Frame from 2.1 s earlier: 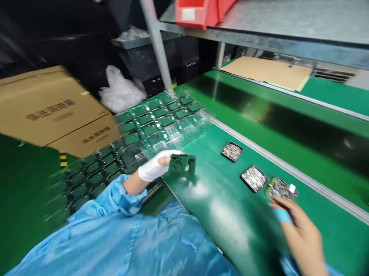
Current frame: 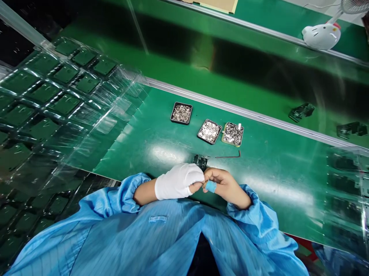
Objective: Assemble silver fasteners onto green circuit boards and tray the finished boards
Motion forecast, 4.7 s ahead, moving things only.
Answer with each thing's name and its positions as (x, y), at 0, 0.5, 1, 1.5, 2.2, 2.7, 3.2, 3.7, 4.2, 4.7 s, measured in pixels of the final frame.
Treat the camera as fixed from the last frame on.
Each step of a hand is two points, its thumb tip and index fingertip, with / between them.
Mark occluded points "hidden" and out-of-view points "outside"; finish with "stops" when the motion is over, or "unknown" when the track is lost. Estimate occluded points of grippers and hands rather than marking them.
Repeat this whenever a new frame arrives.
left hand: (204, 182)/(199, 187) (201, 171)/(202, 153) (199, 172)/(203, 159) (199, 174)/(205, 159) (200, 161)/(204, 157) (201, 168)/(202, 153) (197, 159)/(198, 158) (193, 149)/(195, 145) (194, 146)/(196, 147) (194, 144)/(196, 145)
right hand: (203, 186)/(204, 185) (213, 162)/(211, 164) (207, 164)/(205, 165) (208, 163)/(206, 165) (206, 163)/(204, 163) (207, 162)/(204, 157) (205, 165)/(199, 159) (214, 135)/(208, 137) (217, 133)/(214, 133) (218, 133)/(213, 130)

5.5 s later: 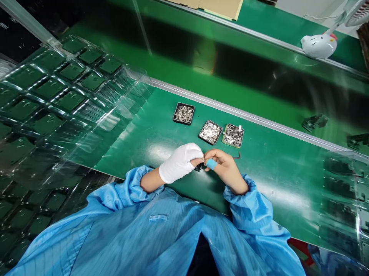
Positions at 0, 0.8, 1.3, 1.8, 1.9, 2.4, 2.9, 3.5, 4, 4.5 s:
dark green board assembly: (199, 166) (198, 162) (197, 162) (197, 158) (198, 153) (197, 158) (196, 158) (199, 158) (208, 162) (211, 160)
black L-shaped hex key: (236, 157) (236, 157) (236, 157) (236, 157) (236, 157) (210, 157) (207, 157) hidden hidden (224, 163)
left hand: (205, 159)/(200, 163) (198, 167)/(203, 155) (197, 164)/(200, 157) (197, 156)/(199, 150) (199, 161)/(200, 144) (192, 166)/(196, 152) (193, 166)/(197, 152) (195, 167)/(199, 151) (195, 166)/(204, 153) (201, 166)/(210, 158)
right hand: (205, 161)/(205, 161) (209, 162)/(205, 162) (208, 164)/(202, 160) (208, 159)/(204, 155) (212, 157)/(208, 154) (215, 159)/(211, 159) (213, 161)/(209, 161) (214, 157)/(211, 157) (221, 154)/(217, 154) (246, 135)/(240, 134)

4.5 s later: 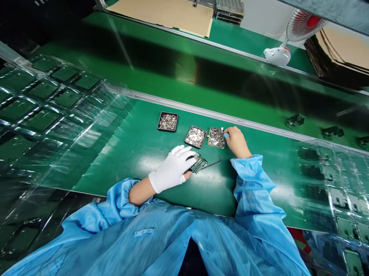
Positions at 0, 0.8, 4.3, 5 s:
dark green board assembly: (198, 163) (193, 163) (260, 119) (260, 119)
dark green board assembly: hidden hidden (77, 159) (186, 165)
left hand: (190, 171)/(197, 161) (194, 160)/(200, 152) (77, 155)/(75, 165) (168, 125)/(168, 126)
right hand: (229, 136)/(224, 135) (204, 158)/(203, 160) unknown

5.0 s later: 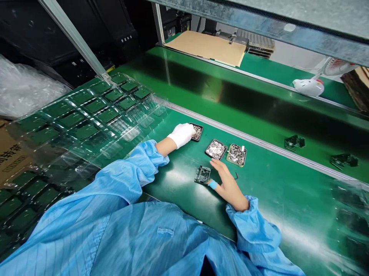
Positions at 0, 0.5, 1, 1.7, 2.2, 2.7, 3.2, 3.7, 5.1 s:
left hand: (193, 134)/(192, 136) (195, 134)/(194, 138) (209, 177)/(202, 186) (203, 182)/(208, 169) (204, 185)/(208, 172) (204, 179)/(212, 170) (206, 180)/(208, 170) (204, 175)/(206, 173) (211, 168)/(205, 172)
right hand: (207, 180)/(208, 162) (218, 173)/(216, 162) (208, 181)/(207, 181) (214, 177)/(212, 179) (212, 177)/(211, 179) (213, 176)/(211, 177) (214, 177)/(211, 176) (212, 180)/(206, 171) (210, 168)/(209, 171)

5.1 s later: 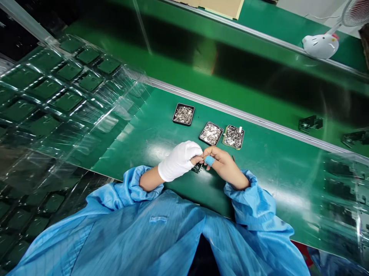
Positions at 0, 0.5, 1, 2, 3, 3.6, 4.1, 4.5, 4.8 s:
black L-shaped hex key: (233, 158) (233, 158) (233, 158) (233, 158) (214, 163) (210, 160) (209, 159) (209, 159) (230, 157)
left hand: (205, 157)/(200, 160) (198, 170)/(201, 151) (199, 169)/(202, 156) (194, 159)/(192, 161) (195, 168)/(198, 153) (193, 167)/(199, 152) (193, 168)/(198, 152) (193, 167)/(197, 152) (198, 171)/(199, 153)
right hand: (204, 157)/(203, 159) (210, 162)/(210, 164) (208, 161)/(206, 163) (206, 162)/(200, 163) (225, 166)/(218, 165) (216, 165)/(210, 164) (218, 168)/(210, 166) (216, 167)/(210, 167) (215, 160)/(213, 159)

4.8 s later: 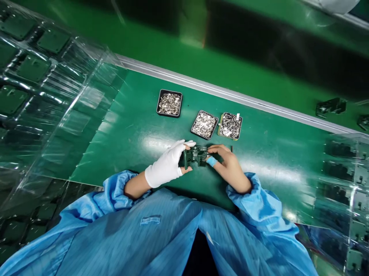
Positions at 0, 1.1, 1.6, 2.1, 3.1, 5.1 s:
dark green board assembly: (194, 156) (195, 167) (190, 174) (187, 160) (189, 163) hidden
left hand: (192, 168)/(191, 149) (194, 152)/(202, 150) (188, 177)/(194, 162) (189, 174)/(191, 172) (187, 161)/(194, 153) outside/(10, 128)
right hand: (209, 156)/(208, 154) (242, 129)/(238, 126) (238, 132)/(236, 129) (211, 154)/(210, 155) (194, 159)/(193, 160) unknown

